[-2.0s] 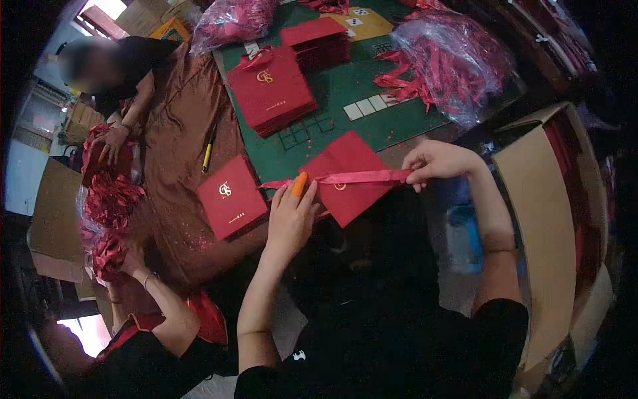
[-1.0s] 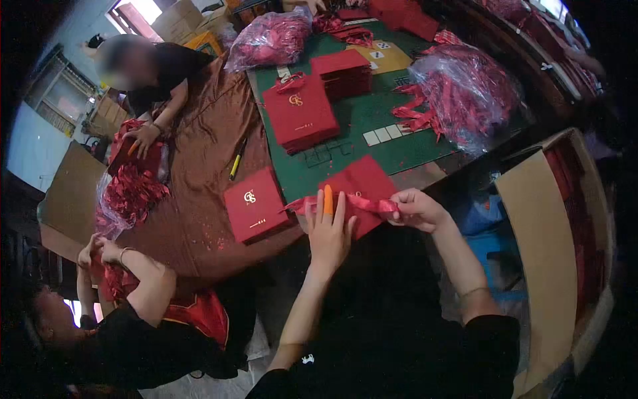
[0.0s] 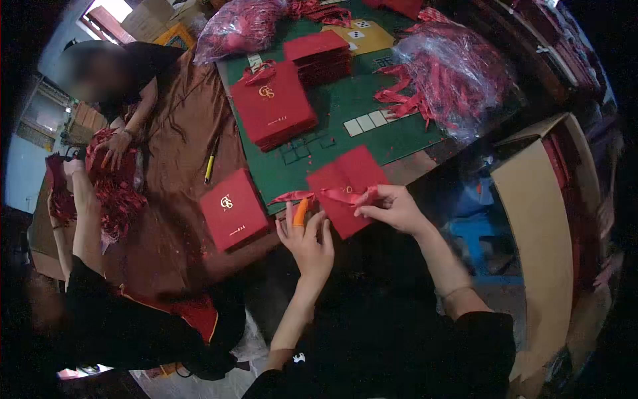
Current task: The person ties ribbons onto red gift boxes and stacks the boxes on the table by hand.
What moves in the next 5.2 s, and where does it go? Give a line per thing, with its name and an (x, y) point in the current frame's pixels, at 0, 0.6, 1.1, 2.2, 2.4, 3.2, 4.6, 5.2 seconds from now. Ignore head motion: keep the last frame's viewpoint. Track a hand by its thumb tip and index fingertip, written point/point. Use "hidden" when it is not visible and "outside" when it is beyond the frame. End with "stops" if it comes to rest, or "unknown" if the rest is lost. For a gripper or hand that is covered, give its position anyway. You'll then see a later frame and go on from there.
red paper gift bag with gold logo: (350, 191) (349, 191) (352, 186) (356, 186) (383, 160) (265, 103) (273, 104) (262, 107)
red paper gift bag with gold logo: (233, 208) (233, 208) (233, 208) (233, 208) (233, 208) (243, 209) (318, 192) (318, 192)
red satin ribbon: (337, 196) (331, 196) (324, 196) (330, 188) (350, 173) (255, 74) hidden hidden
left hand: (327, 222)/(322, 213) (334, 230)/(328, 221) (337, 229)/(335, 218) (325, 232)/(330, 228) (281, 244)/(283, 240) (260, 238)/(246, 214) (258, 95)/(231, 79) (262, 119)/(214, 108)
right hand: (362, 210)/(357, 203) (352, 223)/(350, 216) (353, 219)/(354, 211) (383, 208)/(379, 205) (407, 179)/(392, 172) (282, 89)/(292, 74) (271, 73)/(290, 72) (281, 113)/(294, 82)

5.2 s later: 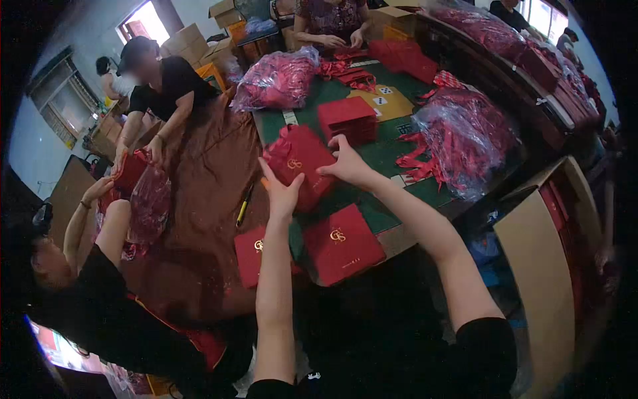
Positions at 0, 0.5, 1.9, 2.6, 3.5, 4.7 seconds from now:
stack of red gift bags with ribbons: (302, 172) (310, 171) (338, 166) (333, 174) (289, 147) (297, 161)
red paper gift bag with gold logo: (343, 243) (343, 243) (343, 243) (343, 243) (328, 249) (343, 245)
left hand: (301, 175)/(258, 158) (306, 191)/(281, 155) (318, 191)/(246, 148) (362, 195)/(335, 153) (371, 265)/(362, 241) (275, 126)/(275, 113)
right hand: (318, 172)/(330, 145) (322, 169)/(338, 119) (347, 164)/(341, 158) (337, 163)/(336, 148) (299, 142)/(300, 150) (305, 162)/(311, 169)

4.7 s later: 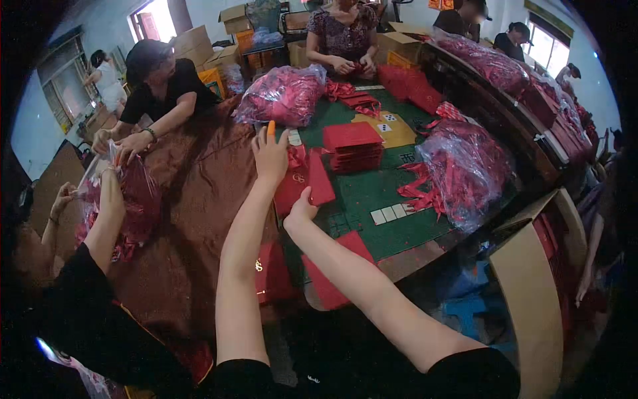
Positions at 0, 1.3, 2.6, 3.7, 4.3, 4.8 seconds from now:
red paper gift bag with gold logo: (340, 269) (340, 269) (346, 276) (348, 268) (346, 265) (352, 262)
red satin ribbon: hidden hidden (389, 172) (407, 229) (367, 228) (369, 222)
left hand: (283, 143)/(284, 130) (297, 185)/(291, 167) (346, 264)/(332, 245) (326, 262)/(324, 249) (327, 265)/(323, 251) (328, 262)/(320, 248)
right hand: (310, 183)/(313, 191) (322, 174)/(328, 160) (400, 161)/(399, 161) (362, 212)/(362, 212) (335, 264)/(335, 257) (331, 254)/(332, 253)

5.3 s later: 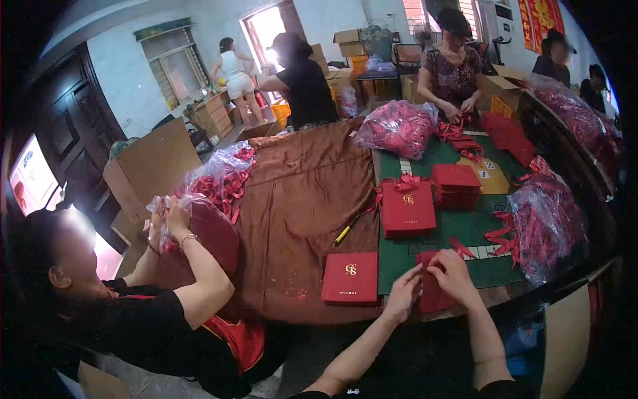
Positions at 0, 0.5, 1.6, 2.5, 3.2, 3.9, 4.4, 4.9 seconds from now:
red paper gift bag with gold logo: (440, 282) (449, 291) (448, 291) (445, 289) (446, 290) (440, 285) stops
red satin ribbon: (458, 246) (454, 245) (440, 285) (460, 294) (443, 277) (437, 269) (444, 270) (447, 272)
left hand: (419, 278)/(421, 266) (420, 284)/(425, 274) (432, 301)/(428, 278) (425, 297)/(418, 277) (428, 304)/(426, 294) (418, 291)/(418, 285) (414, 296)/(418, 289) (412, 300)/(416, 292)
right hand: (432, 268)/(434, 265) (434, 281)/(437, 277) (455, 295)/(460, 291) (461, 311)/(456, 313) (443, 293)/(444, 291) (432, 294)/(434, 291) (436, 296)/(438, 295) (429, 302)/(431, 301)

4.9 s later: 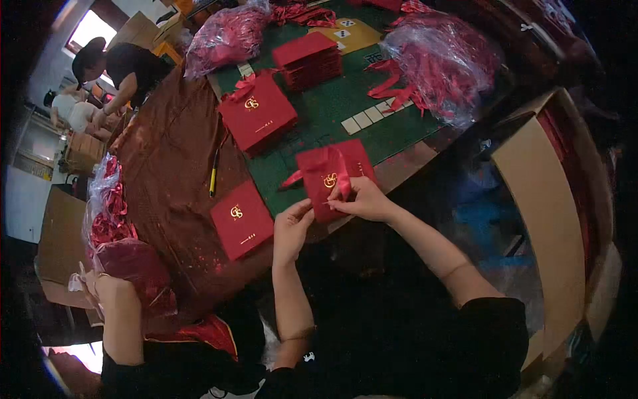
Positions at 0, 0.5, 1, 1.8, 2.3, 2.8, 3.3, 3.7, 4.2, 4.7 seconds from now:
red paper gift bag with gold logo: (336, 179) (340, 177) (340, 178) (348, 180) (349, 183) (348, 182) (347, 183) (349, 183) (348, 200) (346, 189)
red satin ribbon: (334, 160) (329, 181) (331, 175) (336, 173) (330, 188) (324, 195) (314, 210) (320, 214) (311, 213) (323, 230)
left hand: (313, 210)/(315, 198) (315, 213)/(315, 200) (319, 213)/(317, 200) (342, 219)/(342, 210) (322, 224)/(320, 217) (305, 234)/(302, 228) (292, 247)/(294, 235) (297, 247)/(295, 240) (282, 244)/(283, 237) (264, 225)/(256, 208)
right hand: (332, 206)/(334, 203) (328, 206)/(331, 201) (329, 204)/(331, 200) (343, 191)/(348, 183) (341, 185)/(335, 161) (343, 181)/(335, 166) (345, 178)/(342, 174) (345, 184)/(343, 178) (382, 193)/(366, 184) (388, 110)/(383, 104)

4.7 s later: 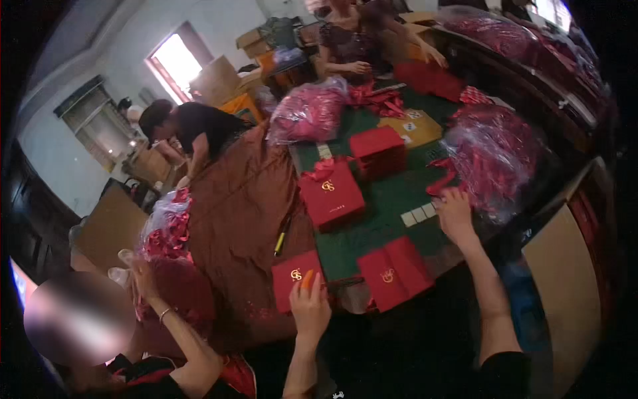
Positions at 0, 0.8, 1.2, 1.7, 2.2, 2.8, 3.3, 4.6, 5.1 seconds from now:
red paper gift bag with gold logo: (396, 273) (393, 272) (395, 273) (396, 273) (396, 272) (405, 265) (409, 270) (406, 264) (400, 263)
red satin ribbon: (441, 184) (426, 228) (425, 230) (426, 228) (425, 227) (427, 218) (429, 217) (407, 246) (409, 275)
left hand: (321, 291)/(318, 276) (359, 277)/(354, 267) (358, 275)/(356, 268) (365, 279)/(360, 269) (365, 276)/(363, 267) (376, 268)/(376, 259) (373, 265)/(373, 261) (398, 290)/(373, 262) (392, 282)/(369, 254)
right hand: (440, 207)/(436, 202) (378, 263)/(377, 255) (383, 264)/(382, 258) (380, 271)/(380, 267) (378, 269)/(376, 265) (382, 261)/(387, 258) (389, 266)/(389, 257) (391, 271)/(390, 255) (443, 300)/(442, 305)

